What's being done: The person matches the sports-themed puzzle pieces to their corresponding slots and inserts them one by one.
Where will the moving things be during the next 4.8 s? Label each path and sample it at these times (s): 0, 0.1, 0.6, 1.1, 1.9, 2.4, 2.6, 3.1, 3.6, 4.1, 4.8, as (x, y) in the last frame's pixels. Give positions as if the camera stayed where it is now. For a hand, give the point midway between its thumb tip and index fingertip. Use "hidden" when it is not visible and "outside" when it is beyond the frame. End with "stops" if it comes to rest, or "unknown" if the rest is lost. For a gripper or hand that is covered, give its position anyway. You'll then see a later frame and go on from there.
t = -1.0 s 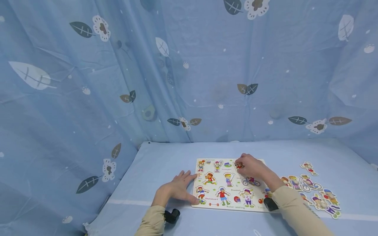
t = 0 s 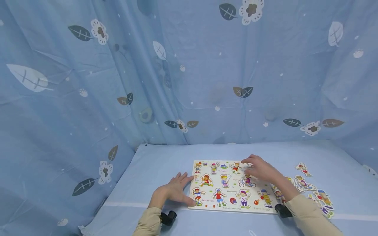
small puzzle piece of child in white and red: (304, 170) (304, 170) (304, 170) (304, 170) (304, 170) (304, 170) (303, 169) (303, 169) (303, 169) (303, 168) (294, 166)
right hand: (241, 169) (244, 169) (258, 168) (273, 165) (298, 169) (302, 170) (304, 172) (303, 172) (303, 172) (303, 171) (294, 169)

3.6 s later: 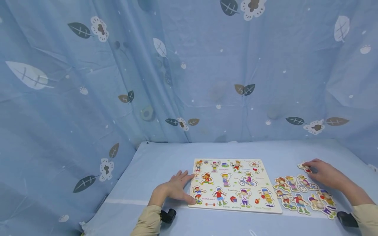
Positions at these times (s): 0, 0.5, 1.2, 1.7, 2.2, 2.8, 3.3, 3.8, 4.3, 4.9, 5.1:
small puzzle piece of child in white and red: (305, 168) (305, 168) (297, 165) (291, 164) (284, 163) (275, 163) (270, 164) (266, 165) (262, 166) (259, 166) (258, 166)
right hand: (306, 172) (305, 171) (296, 168) (289, 167) (282, 166) (273, 166) (268, 167) (263, 168) (259, 168) (256, 170) (255, 170)

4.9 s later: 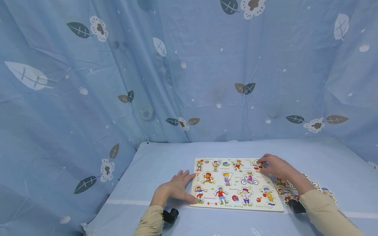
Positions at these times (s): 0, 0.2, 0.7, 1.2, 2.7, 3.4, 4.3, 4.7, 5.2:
right hand: (257, 168) (256, 168) (253, 168) (253, 168) (256, 168) (265, 174) (275, 183) stops

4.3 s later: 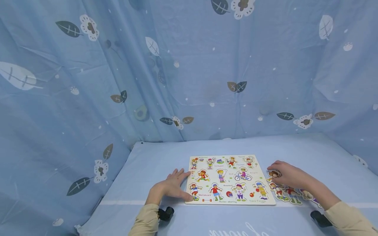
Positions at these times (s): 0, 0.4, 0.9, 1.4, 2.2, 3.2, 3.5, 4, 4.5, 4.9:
running child puzzle piece: (275, 176) (275, 176) (274, 175) (268, 171) (253, 169) (236, 171) (231, 171) (224, 170) (215, 172) (210, 174)
right hand: (267, 178) (269, 179) (268, 177) (262, 173) (248, 171) (231, 173) (226, 172) (220, 172) (210, 174) (207, 174)

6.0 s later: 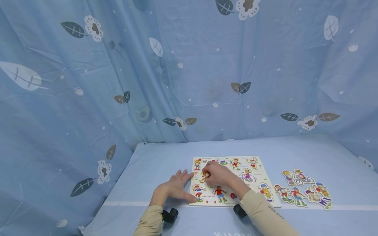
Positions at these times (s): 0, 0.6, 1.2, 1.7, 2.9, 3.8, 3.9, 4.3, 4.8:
right hand: (202, 177) (202, 177) (208, 178) (219, 176) (254, 171) (276, 174) (277, 175) (280, 178) (282, 181)

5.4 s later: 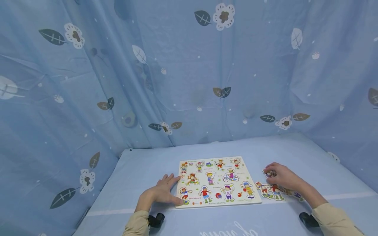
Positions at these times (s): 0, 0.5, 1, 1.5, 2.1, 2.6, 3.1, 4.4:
baseball player puzzle piece: (269, 174) (267, 172) (263, 170) (255, 168) (245, 168) (237, 171) (230, 172) (211, 176)
right hand: (263, 178) (261, 175) (257, 174) (249, 171) (238, 172) (231, 173) (223, 175) (205, 181)

